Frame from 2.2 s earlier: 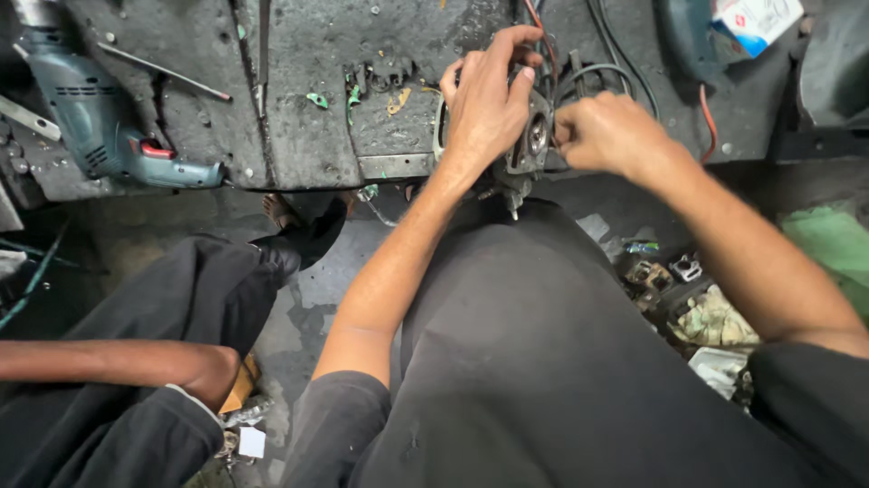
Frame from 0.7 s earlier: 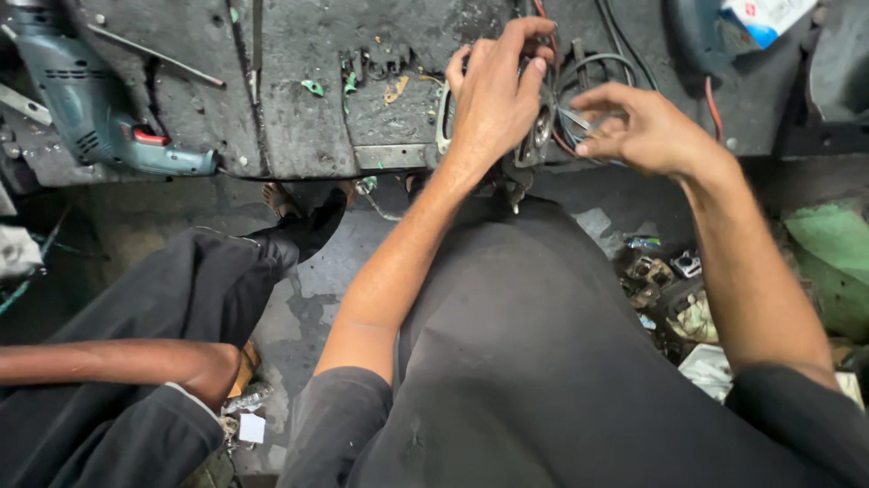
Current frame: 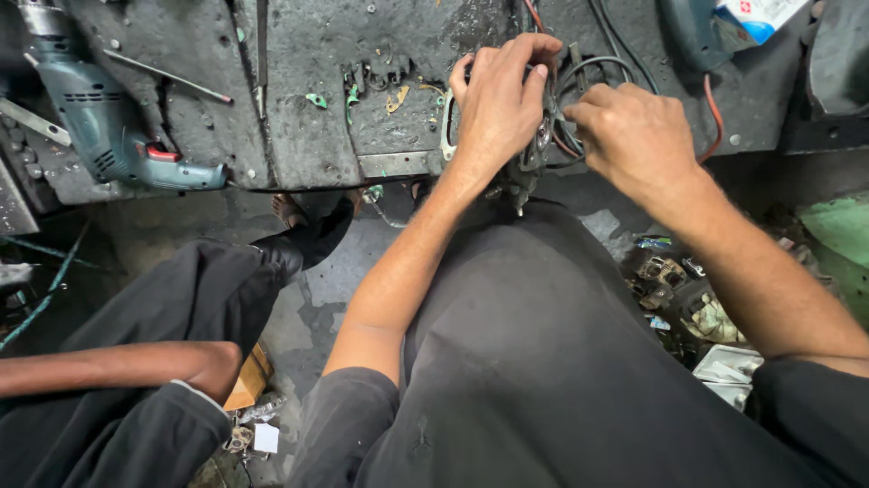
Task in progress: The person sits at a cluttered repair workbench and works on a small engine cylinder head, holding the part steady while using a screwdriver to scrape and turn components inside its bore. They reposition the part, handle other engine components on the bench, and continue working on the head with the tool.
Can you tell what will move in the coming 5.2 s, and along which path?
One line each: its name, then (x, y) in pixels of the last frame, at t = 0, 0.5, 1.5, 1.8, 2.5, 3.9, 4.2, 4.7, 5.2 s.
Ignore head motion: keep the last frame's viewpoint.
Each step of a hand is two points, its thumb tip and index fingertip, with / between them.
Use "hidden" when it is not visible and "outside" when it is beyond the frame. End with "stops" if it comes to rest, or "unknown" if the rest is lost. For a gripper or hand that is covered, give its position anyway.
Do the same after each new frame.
small engine cylinder head with attached wire: (524, 149) (484, 137) (432, 133) (436, 129) (391, 52) (388, 49) (392, 51) (376, 46) (381, 50)
small knife with brown handle: (561, 114) (553, 127) (540, 151) (489, 136) outside (380, 29) (377, 41) (354, 41) hidden
left hand: (540, 72)/(551, 46) (562, 74)/(578, 54) (384, 90)/(384, 70) (385, 102)/(370, 91) (456, 113)/(428, 102) (342, 16)/outside (336, 24)/outside (311, 42)/(326, 10) (317, 33)/(334, 11)
right hand: (589, 138)/(569, 117) (592, 146)/(583, 125) (520, 175)/(520, 130) (475, 161)/(474, 146) outside (398, 41)/(405, 28) (396, 53)/(404, 34) (377, 52)/(386, 44) (385, 68)/(388, 56)

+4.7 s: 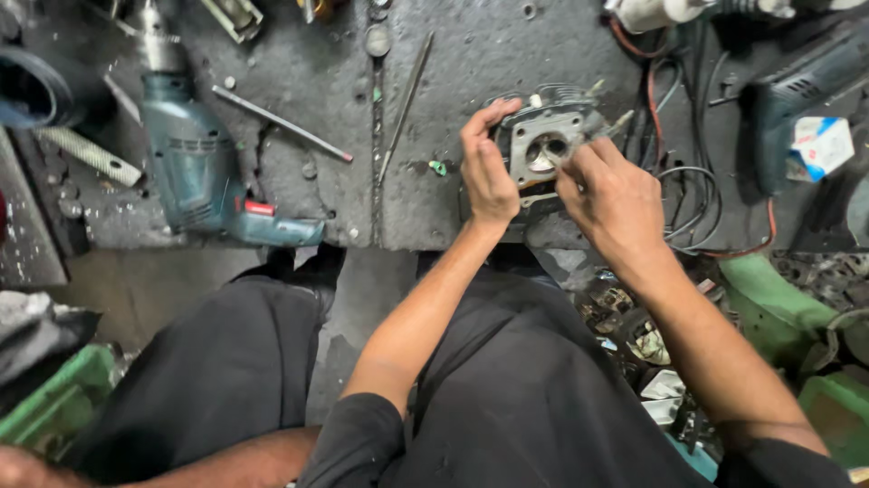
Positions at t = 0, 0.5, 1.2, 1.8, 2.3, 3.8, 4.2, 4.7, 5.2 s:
small engine cylinder head with attached wire: (546, 153) (548, 157) (533, 141) (554, 150) (554, 150) (555, 158) (552, 159) (555, 159) (536, 155)
small knife with brown handle: (555, 160) hidden hidden (604, 163) (524, 10) outside stops
long screwdriver with green handle: outside outside outside outside outside outside outside outside (861, 165)
left hand: (487, 141)/(496, 108) (494, 133)/(507, 112) (492, 134)/(492, 105) (627, 179)/(636, 181) (569, 40)/outside (595, 80)/(571, 71) (578, 75)/(558, 70) (584, 107)/(580, 71) (553, 90)/(530, 28)
right hand: (563, 168)/(577, 163) (564, 181)/(570, 171) (562, 180)/(555, 150) (684, 194)/(692, 162) (710, 159)/(703, 147) (596, 147)/(587, 133) (689, 94)/(694, 81) (751, 22)/outside outside/(825, 179)

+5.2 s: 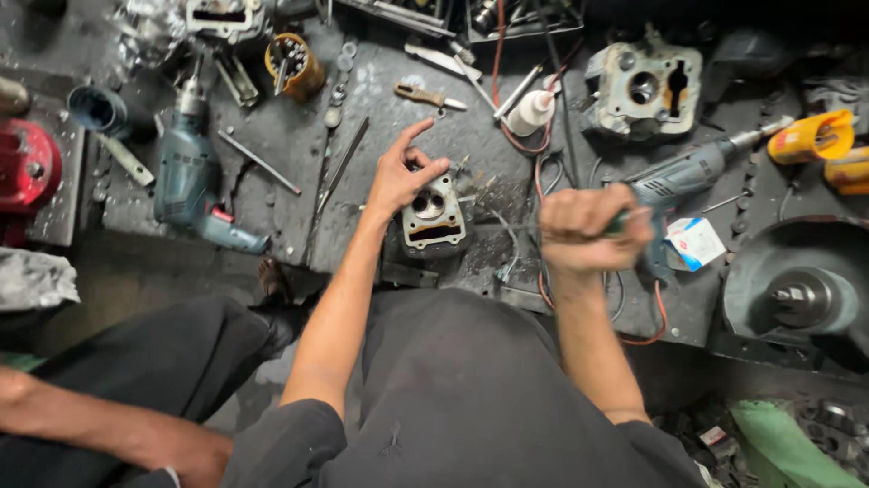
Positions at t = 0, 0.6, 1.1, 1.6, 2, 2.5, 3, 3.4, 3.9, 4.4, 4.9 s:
small engine cylinder head with attached wire: (432, 213) (429, 219) (428, 224) (432, 223) (430, 219) (396, 221) (393, 219) stops
long screwdriver with green handle: (615, 221) (443, 196) (426, 187) (456, 197) (433, 237) (423, 227) (399, 187) (369, 203) (397, 208) (379, 212) (380, 203)
left hand: (444, 166)/(429, 125) (428, 165)/(417, 165) (424, 173)/(415, 168) (426, 170)/(414, 173) (422, 165)/(413, 168) (349, 219)/(338, 216) (341, 190)/(350, 182) (343, 193)/(347, 184) (341, 192)/(348, 185) stops
right hand: (656, 211)/(596, 231) (480, 185)/(484, 201) (399, 162)/(413, 168) (505, 134)/(492, 179) (464, 272)/(472, 271) (469, 250)/(474, 257) (434, 148)/(443, 178) (400, 171)/(426, 196) (456, 180)/(465, 204) (435, 185)/(449, 197) (439, 149)/(439, 172)

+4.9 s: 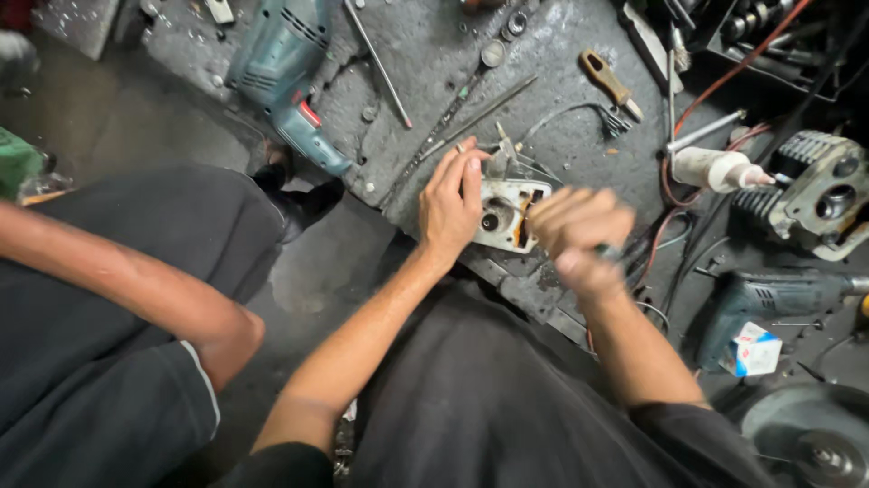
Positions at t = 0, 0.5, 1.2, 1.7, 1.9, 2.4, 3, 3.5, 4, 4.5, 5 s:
small engine cylinder head with attached wire: (508, 214) (509, 210) (511, 216) (500, 210) (503, 210) (520, 231) (505, 232) (521, 223) (512, 213) (520, 240) (569, 246)
long screwdriver with green handle: (536, 217) (563, 225) (553, 236) (549, 202) (535, 207) (422, 221) (518, 183) (660, 350) (632, 368) (672, 365) (634, 324)
left hand: (473, 162)/(481, 157) (469, 160)/(480, 154) (465, 158)/(472, 150) (465, 149)/(461, 134) (469, 150)/(466, 136) (475, 174)/(472, 153) (465, 167)/(474, 155) (524, 148)/(521, 108) (535, 204)/(548, 147) (551, 221)/(533, 165) (574, 57)/(557, 43)
right hand: (656, 206)/(622, 216) (649, 237)/(631, 246) (609, 265)/(597, 270) (612, 177)/(585, 194) (575, 201)/(529, 195) (434, 205)/(427, 191) (478, 219)/(494, 211) (674, 363)/(660, 364) (678, 367)/(662, 379) (726, 363)/(708, 374) (696, 309)/(684, 325)

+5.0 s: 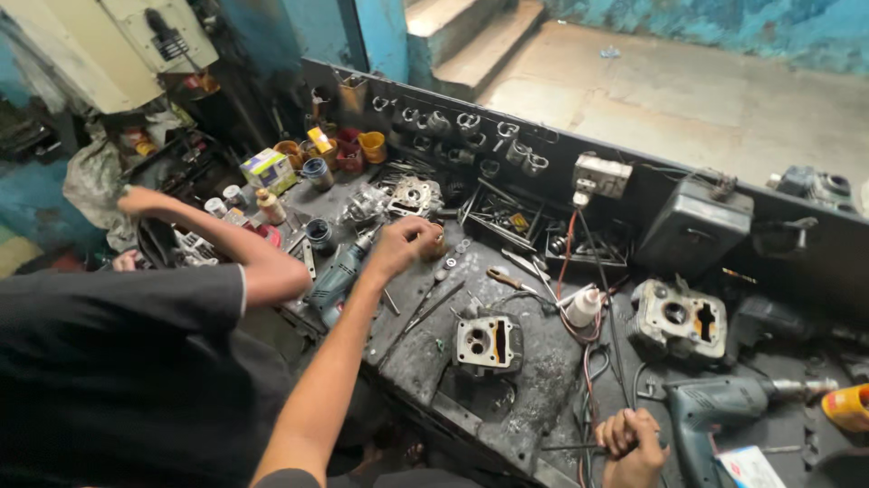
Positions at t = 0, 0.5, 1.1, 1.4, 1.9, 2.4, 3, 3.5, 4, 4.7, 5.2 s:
small engine cylinder head with attached wire: (486, 343) (489, 352) (486, 353) (500, 346) (504, 354) (510, 358) stops
long screwdriver with green handle: (597, 445) (567, 442) outside outside (553, 398) (515, 387) (530, 363) (536, 366) (545, 380) (551, 400) (525, 406)
left hand: (439, 239)/(436, 240) (461, 393)/(519, 353) (443, 350)/(514, 385) (488, 388)/(522, 320) (503, 324)/(506, 313) (516, 321)/(512, 325) (515, 323)/(511, 325) (515, 322)/(510, 326) (516, 322)/(509, 327) (511, 317)/(510, 327) (507, 315)/(505, 325)
right hand: (632, 411)/(636, 434) (589, 406)/(594, 432) outside outside (593, 407)/(596, 422) (513, 413)/(529, 434) (578, 380)/(556, 400) (602, 373)/(556, 377) (605, 407)/(578, 421) (603, 432)/(582, 445) (539, 442)/(532, 459)

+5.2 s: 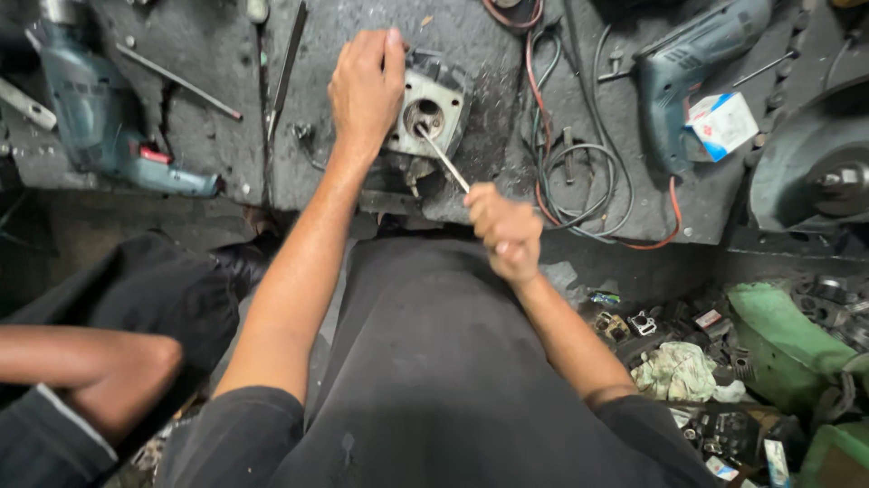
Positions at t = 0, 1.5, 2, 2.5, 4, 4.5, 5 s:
small engine cylinder head with attached wire: (426, 117) hidden (414, 130) hidden (412, 119) (409, 116) (407, 115)
long screwdriver with green handle: (468, 192) (482, 148) (486, 155) (486, 162) (482, 173) (478, 153) (487, 127)
right hand: (499, 244)/(492, 244) (553, 169)/(540, 181) (556, 177)/(544, 189) (555, 190)/(541, 198) (549, 195)/(533, 199) (543, 181)/(532, 182) (548, 114)/(536, 128)

